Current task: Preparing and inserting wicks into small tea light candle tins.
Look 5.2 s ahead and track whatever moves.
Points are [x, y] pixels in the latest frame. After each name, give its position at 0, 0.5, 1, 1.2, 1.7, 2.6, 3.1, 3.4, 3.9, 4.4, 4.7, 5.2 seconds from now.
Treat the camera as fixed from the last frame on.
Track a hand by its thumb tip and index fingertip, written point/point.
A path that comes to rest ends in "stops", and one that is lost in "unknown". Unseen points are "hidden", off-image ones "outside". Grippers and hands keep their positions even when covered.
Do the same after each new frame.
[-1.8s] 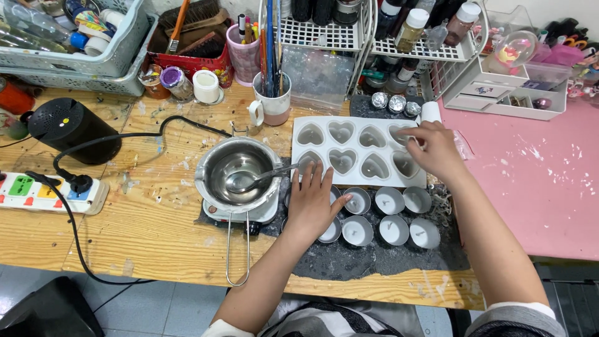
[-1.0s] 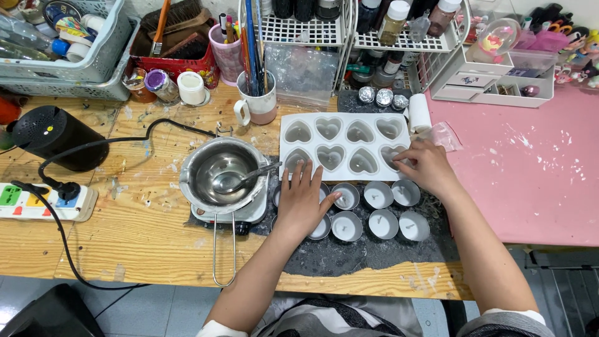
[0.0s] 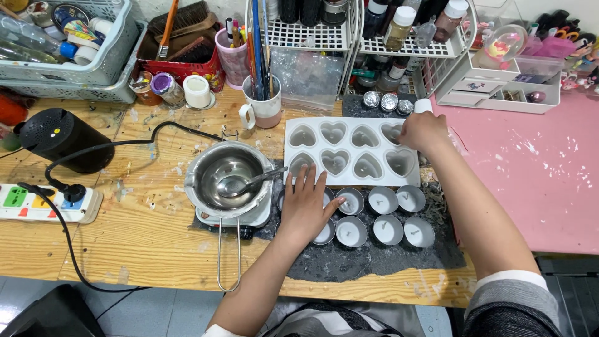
left hand: [343, 199]/[322, 171] [344, 199]/[322, 171] [343, 200]/[322, 171] [343, 199]/[322, 170] [344, 201]/[322, 171] [370, 214]/[357, 192] [367, 217]/[351, 187] [365, 211]/[351, 181] [366, 211]/[361, 185] [372, 280]/[371, 270] [386, 277]/[384, 259] [388, 269]/[394, 243]
right hand: [400, 142]/[405, 137] [399, 137]/[401, 134] [391, 133]/[395, 133] [394, 134]/[398, 132] [426, 144]/[428, 139] [412, 174]/[415, 172] [417, 177]/[422, 174] [416, 181]/[420, 177] [435, 186]/[437, 180] [401, 245]/[425, 222] [407, 242]/[430, 224] [405, 243]/[431, 224]

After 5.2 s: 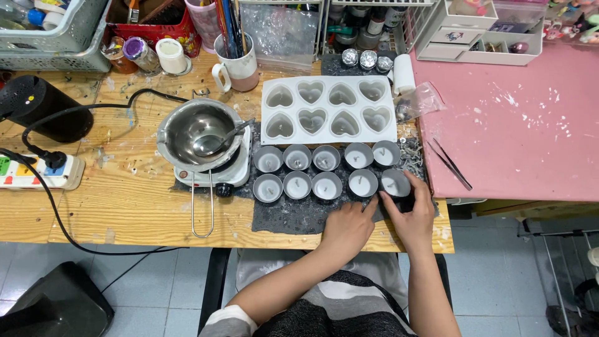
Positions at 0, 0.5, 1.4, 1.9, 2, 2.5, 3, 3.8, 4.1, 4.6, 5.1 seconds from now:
small clear zip bag: [419, 102] [419, 102] [419, 102] [419, 102] [419, 102] [419, 102] [419, 109] [412, 115] [345, 141] [349, 153] [356, 142]
round tea light tin: [395, 183] [395, 186] [397, 193] stops
left hand: [367, 222]/[373, 196] [367, 219]/[371, 198] [360, 228]/[350, 210] [338, 234]/[326, 218] [337, 235]/[324, 214] [339, 234]/[324, 211] [339, 237]/[327, 213] [386, 158]/[395, 145] [347, 138]/[349, 148] [357, 154]/[346, 153] [357, 156]/[349, 156]
right hand: [382, 194]/[406, 173] [383, 196]/[408, 175] [354, 200]/[376, 176] [321, 211]/[343, 184] [320, 208]/[340, 182] [333, 201]/[348, 176] [426, 112]/[446, 98] [422, 118]/[425, 120] [361, 158]/[359, 151] [356, 164]/[354, 156] [376, 146]/[382, 148]

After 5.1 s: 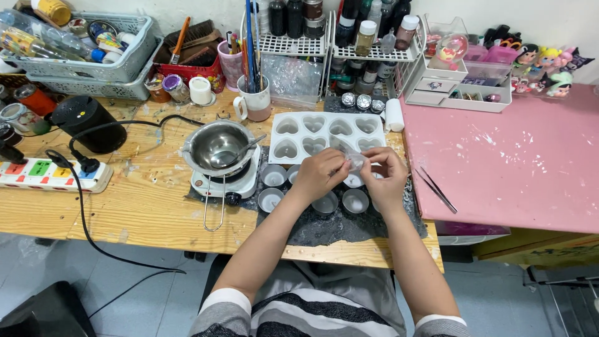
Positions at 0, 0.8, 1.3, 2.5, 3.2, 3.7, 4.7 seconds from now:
small clear zip bag: [349, 155] [358, 156] [358, 160] [397, 183] [409, 188] [425, 185] [420, 185]
left hand: [349, 166]/[343, 166] [356, 178]/[350, 141] [346, 157]/[344, 144] [392, 183]/[390, 172] [412, 208]/[408, 175] [413, 212]/[424, 173] [416, 210]/[415, 179]
right hand: [366, 160]/[370, 161] [382, 153]/[391, 148] [370, 164]/[367, 151] [415, 197]/[409, 188] [411, 216]/[417, 205] [416, 201]/[451, 173] [434, 196]/[439, 183]

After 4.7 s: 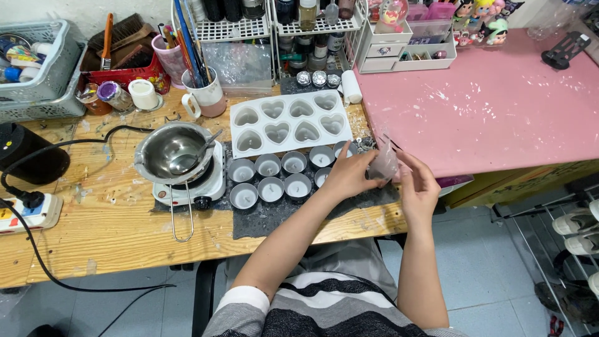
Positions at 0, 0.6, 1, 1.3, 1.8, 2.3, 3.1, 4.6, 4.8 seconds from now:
small clear zip bag: [384, 161] [373, 149] [374, 137] [365, 139] [355, 133] [370, 116] stops
left hand: [384, 185]/[379, 155] [382, 166]/[368, 136] [360, 140]/[355, 125] [343, 131]/[345, 124] [330, 124]/[334, 125] [318, 122]/[319, 116] [345, 209]/[344, 206] [330, 209]/[326, 189] [330, 209]/[325, 189]
right hand: [400, 169]/[402, 155] [390, 179]/[405, 164] [395, 149]/[397, 146] [387, 144]/[391, 134] [378, 140]/[378, 131] [389, 107]/[391, 103] [365, 197]/[371, 192] [334, 185]/[333, 183] [336, 185]/[333, 182]

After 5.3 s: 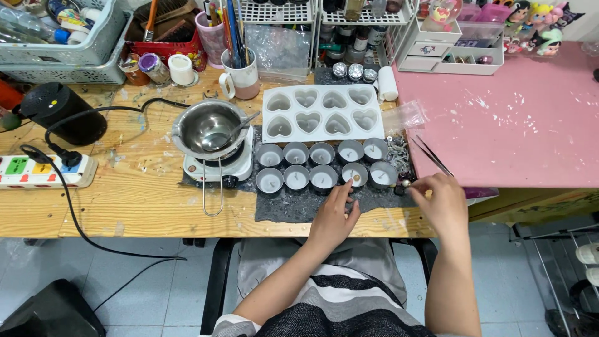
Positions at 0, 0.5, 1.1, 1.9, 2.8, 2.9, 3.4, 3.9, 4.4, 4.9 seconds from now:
small black bead: [399, 190] [398, 190] [404, 183] [322, 174] [327, 172] stops
small pale yellow bead: [405, 183] [405, 183] [405, 183] [405, 183] [405, 183] [405, 183] [404, 186] [391, 149] [378, 148] [377, 148]
left hand: [357, 205]/[352, 182] [358, 207]/[354, 185] [325, 197]/[324, 183] [330, 201]/[317, 177] [329, 201]/[318, 177] [329, 200]/[319, 176] [337, 203]/[337, 189] [380, 183]/[379, 157] [385, 176]/[378, 161] [385, 176]/[377, 160]
right hand: [411, 190]/[416, 185] [397, 195]/[405, 190] [405, 188]/[412, 184] [326, 177]/[327, 174] [338, 180]/[337, 172] [376, 177]/[380, 168] [396, 186]/[401, 182] [395, 150]/[398, 143] [381, 153]/[381, 149] [380, 152]/[381, 149]

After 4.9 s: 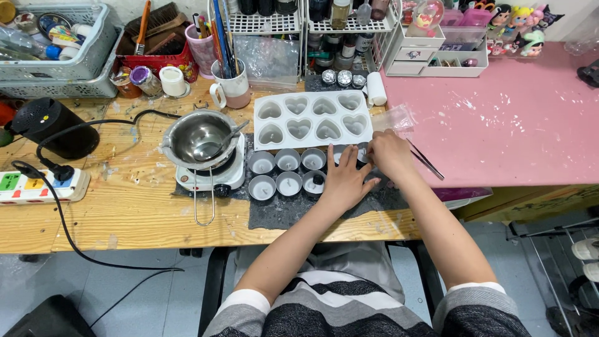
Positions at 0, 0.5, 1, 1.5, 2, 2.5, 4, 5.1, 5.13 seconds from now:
small pink bead: [397, 185] [397, 185] [394, 185] [392, 179] [382, 175] [380, 177] [378, 181] hidden hidden
left hand: [377, 181]/[369, 165] [366, 189]/[362, 174] [373, 208]/[376, 189] [379, 208]/[387, 184] [378, 209]/[389, 187] [377, 209]/[388, 187] [373, 203]/[379, 188] stops
right hand: [372, 157]/[372, 155] [398, 179]/[406, 174] [391, 191]/[393, 186] [395, 178]/[398, 171] [383, 179]/[384, 171] [381, 181]/[385, 173] [395, 178]/[397, 173] [376, 175]/[377, 170] [376, 175]/[377, 170]

